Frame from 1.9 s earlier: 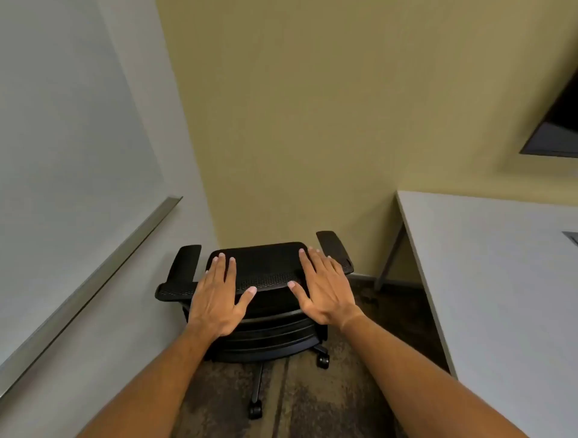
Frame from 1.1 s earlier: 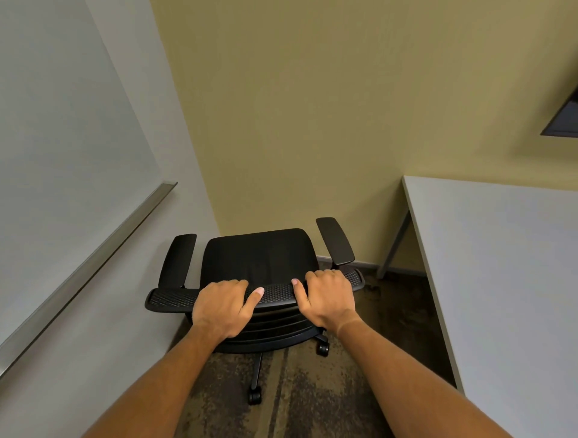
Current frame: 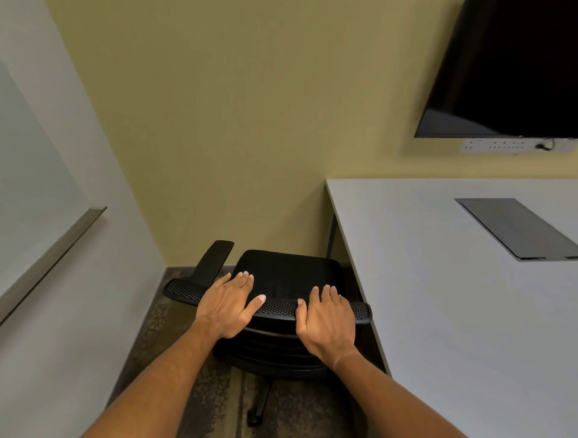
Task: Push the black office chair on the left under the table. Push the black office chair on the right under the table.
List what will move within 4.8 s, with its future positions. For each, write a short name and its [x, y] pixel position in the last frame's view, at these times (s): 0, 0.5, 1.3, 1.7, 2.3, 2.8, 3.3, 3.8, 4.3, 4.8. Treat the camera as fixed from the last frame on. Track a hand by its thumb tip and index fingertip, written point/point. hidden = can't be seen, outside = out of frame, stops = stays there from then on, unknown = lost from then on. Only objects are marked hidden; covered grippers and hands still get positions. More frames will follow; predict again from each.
black office chair with slatted back: [275, 312] [282, 288] [296, 248] [303, 225] [317, 206] [338, 274] stops
left hand: [262, 294]/[251, 272] [274, 264]/[272, 245] [292, 218]/[296, 205] [307, 201]/[314, 191] [325, 187]/[332, 177] [331, 188]/[338, 173] [404, 237]/[425, 218] outside unknown
right hand: [302, 299]/[316, 290] [297, 281]/[320, 267] [297, 237]/[326, 232] [306, 216]/[334, 217] [317, 196]/[342, 198] [321, 194]/[353, 194] [404, 249]/[457, 253] unknown

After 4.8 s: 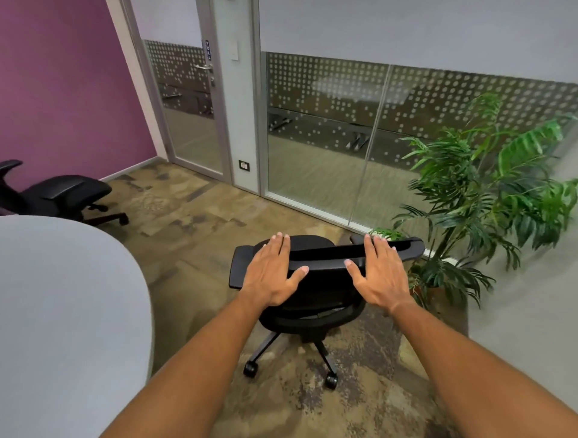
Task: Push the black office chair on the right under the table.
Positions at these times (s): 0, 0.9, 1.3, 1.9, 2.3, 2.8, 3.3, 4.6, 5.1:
black office chair with mesh back: [316, 284] [317, 290] [302, 319] [274, 371] [245, 414] outside [225, 437] outside outside
left hand: [305, 264]/[285, 233] [297, 269]/[278, 258] [281, 316]/[257, 298] [274, 412]/[232, 397] outside outside outside outside outside
right hand: [349, 259]/[370, 235] [361, 262]/[366, 245] [350, 293]/[352, 269] [336, 335]/[318, 301] [298, 372]/[277, 332] [261, 398]/[236, 357] [272, 386]/[244, 350] [245, 392]/[220, 353] outside/[168, 409]

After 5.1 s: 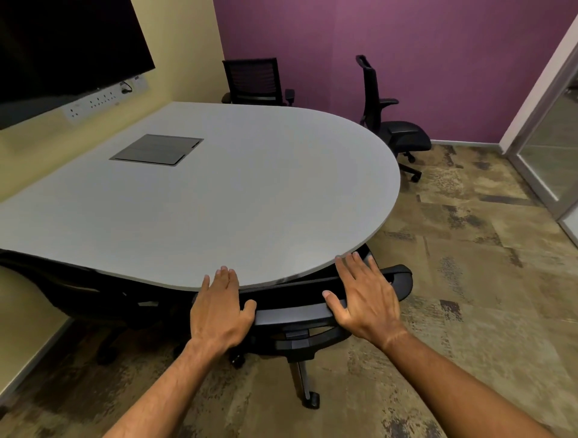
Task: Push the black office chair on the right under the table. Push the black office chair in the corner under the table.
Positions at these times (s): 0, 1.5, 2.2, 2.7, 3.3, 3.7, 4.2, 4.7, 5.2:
left hand: [251, 294]/[230, 264] [270, 246]/[242, 206] [380, 171]/[367, 135] [449, 116]/[433, 88] [444, 81]/[429, 63] [431, 70]/[417, 55] [412, 58]/[399, 46] [377, 55]/[367, 45] [361, 54]/[355, 46]
right hand: [326, 289]/[339, 255] [302, 241]/[322, 196] [404, 169]/[436, 137] [473, 116]/[502, 87] [457, 84]/[474, 61] [445, 69]/[458, 51] [419, 60]/[427, 44] [384, 57]/[391, 44] [362, 58]/[370, 45]

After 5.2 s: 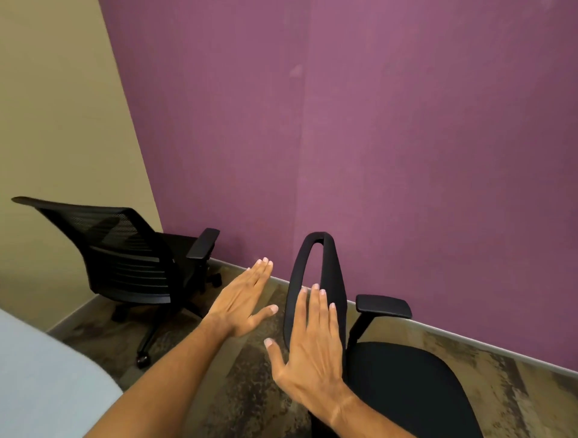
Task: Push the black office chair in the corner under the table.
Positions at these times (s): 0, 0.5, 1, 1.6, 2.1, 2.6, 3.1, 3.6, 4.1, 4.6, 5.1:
black office chair with mesh back: [352, 357] [352, 357] [352, 357] [362, 385] [358, 388] [344, 381] [323, 392] [303, 404] [275, 420] [247, 416] [225, 395]
left hand: [277, 304]/[268, 260] [303, 248]/[308, 223] [316, 251]/[339, 233] [324, 254]/[347, 249] [321, 255]/[342, 255] [302, 254]/[318, 259] [290, 248]/[306, 260] [301, 253]/[310, 257] [292, 262]/[301, 269] [280, 269]/[294, 279] [265, 258]/[275, 279]
right hand: [267, 340]/[305, 289] [279, 281]/[318, 251] [308, 254]/[349, 274] [322, 268]/[348, 307] [316, 283]/[306, 315] [291, 275]/[272, 300] [265, 267]/[253, 298] [264, 255]/[245, 274] [252, 256]/[233, 274] [242, 257]/[229, 264] [235, 249]/[226, 250]

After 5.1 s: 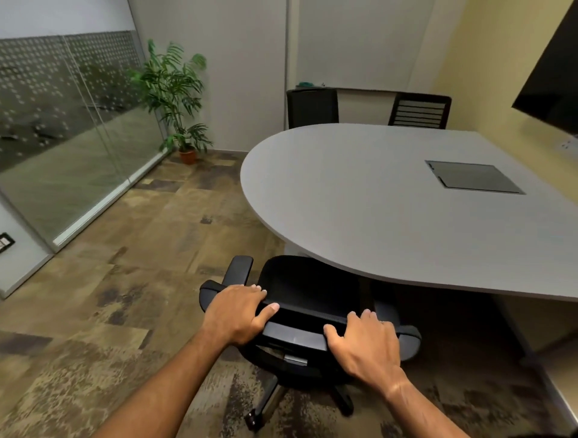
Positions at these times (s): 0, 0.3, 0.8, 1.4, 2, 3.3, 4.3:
black office chair with mesh back: [298, 327] [324, 318] [339, 307] [311, 293] [306, 305] [289, 261] [341, 255]
left hand: [276, 301]/[260, 304] [298, 294]/[285, 288] [310, 277]/[300, 271] [285, 257]/[280, 260] [276, 273]/[272, 273] [275, 228]/[275, 205] [330, 219]/[313, 197]
right hand: [332, 322]/[353, 340] [356, 312]/[367, 307] [374, 295]/[381, 286] [343, 284]/[358, 269] [341, 300]/[356, 287] [314, 246]/[338, 234] [365, 235]/[388, 216]

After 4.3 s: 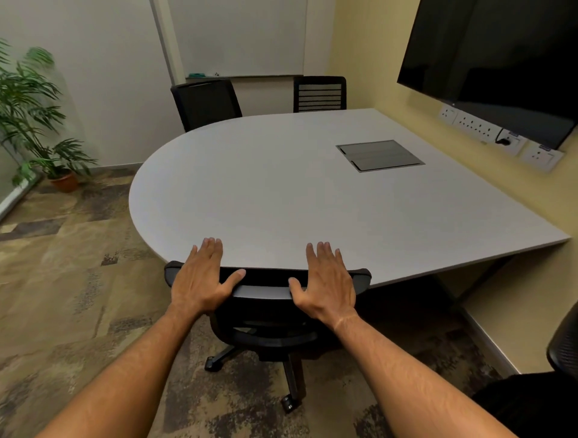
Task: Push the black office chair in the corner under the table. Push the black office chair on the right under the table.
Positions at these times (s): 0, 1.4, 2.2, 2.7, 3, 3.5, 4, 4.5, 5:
black office chair with mesh back: [268, 307] [334, 305] stops
black office chair with slatted back: [537, 397] [537, 397] [537, 397] outside outside outside outside outside outside
left hand: [242, 269]/[216, 238] [443, 294]/[435, 245] [553, 287]/[555, 265] outside outside outside/[553, 395] outside outside/[572, 422] outside/[568, 379]
right hand: [290, 277]/[312, 241] [529, 301]/outside [545, 307]/outside [557, 378]/outside outside outside outside outside outside

